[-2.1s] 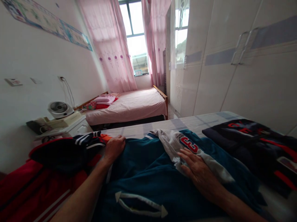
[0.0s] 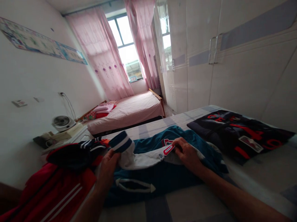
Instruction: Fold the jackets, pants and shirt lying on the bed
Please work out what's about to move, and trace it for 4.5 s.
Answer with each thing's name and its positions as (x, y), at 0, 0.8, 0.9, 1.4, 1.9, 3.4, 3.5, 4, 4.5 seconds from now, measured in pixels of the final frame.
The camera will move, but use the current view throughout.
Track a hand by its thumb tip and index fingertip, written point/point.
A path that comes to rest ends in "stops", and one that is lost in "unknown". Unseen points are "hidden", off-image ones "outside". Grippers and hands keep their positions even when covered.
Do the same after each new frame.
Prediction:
teal and grey varsity jacket: (162, 165) (153, 166) (153, 166) (155, 165) (157, 167) (157, 165) (157, 166) (161, 168) (163, 167)
left hand: (122, 152)/(124, 149) (101, 195)/(97, 211) (95, 192)/(91, 200) (130, 165)/(131, 158) (144, 154)/(145, 148) (143, 155)/(144, 145) (144, 154)/(144, 145) (144, 154)/(144, 146) (142, 152)/(141, 146)
right hand: (177, 147)/(172, 147) (195, 167)/(190, 168) (191, 163)/(185, 161) (180, 141)/(178, 140) (179, 132)/(179, 133) (162, 105)/(162, 105) (158, 104)/(157, 102) (177, 134)/(178, 133) (184, 128)/(186, 126)

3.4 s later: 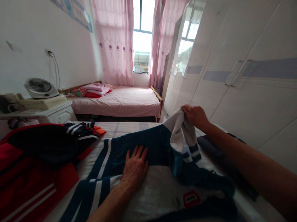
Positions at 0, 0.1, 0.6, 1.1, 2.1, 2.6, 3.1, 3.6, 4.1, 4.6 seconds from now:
teal and grey varsity jacket: (158, 176) (157, 176) (158, 178) (159, 177) (153, 171) (158, 180) (157, 178) (158, 177) (163, 179) (162, 175)
left hand: (146, 160)/(148, 149) (146, 160)/(147, 148) (147, 160)/(146, 150) (146, 157)/(145, 149) (118, 141)/(119, 138) (108, 162)/(117, 158) (114, 162)/(122, 154) (133, 173)/(135, 162) (130, 169)/(133, 159) (150, 167)/(161, 157)
right hand: (183, 110)/(181, 110) (178, 108)/(175, 105) (187, 146)/(187, 145) (195, 142)/(195, 140) (170, 129)/(170, 131) (188, 150)/(186, 151) (181, 141)/(179, 142) (164, 126)/(161, 127) (190, 164)/(179, 161) (197, 160)/(186, 155)

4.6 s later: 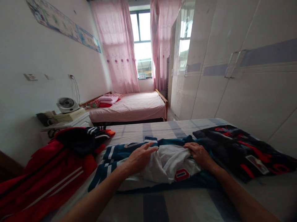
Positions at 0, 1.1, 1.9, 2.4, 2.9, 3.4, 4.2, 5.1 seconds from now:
left hand: (147, 155)/(157, 148) (110, 166)/(107, 154) (134, 163)/(138, 164) (124, 147)/(121, 145) (116, 153)/(115, 152) (115, 151)/(114, 145) (133, 157)/(133, 149) unknown
right hand: (193, 151)/(183, 148) (190, 152)/(183, 149) (188, 145)/(184, 144) (184, 143)/(185, 145) (183, 138)/(183, 141) (184, 133)/(185, 135) (176, 151)/(176, 143) (176, 151)/(175, 143)

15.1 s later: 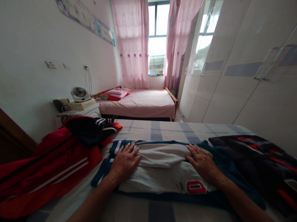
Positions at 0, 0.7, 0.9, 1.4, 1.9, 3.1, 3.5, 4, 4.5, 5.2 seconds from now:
teal and grey varsity jacket: (167, 170) (167, 170) (167, 170) (167, 170) (167, 170) (167, 166) (165, 167) (126, 161) (131, 164) (165, 157)
left hand: (140, 156)/(140, 148) (140, 156)/(140, 148) (140, 156)/(140, 148) (140, 156)/(140, 148) (140, 156)/(140, 148) (166, 165)/(166, 153) (181, 179)/(180, 163) (139, 184)/(145, 172) (118, 184)/(122, 180) unknown
right hand: (187, 157)/(186, 147) (187, 156)/(186, 147) (187, 156)/(186, 147) (187, 156)/(186, 147) (187, 156)/(186, 147) (231, 176)/(235, 167) (226, 174)/(224, 179) (128, 141)/(128, 138) (147, 138)/(150, 137) (187, 149)/(182, 146)

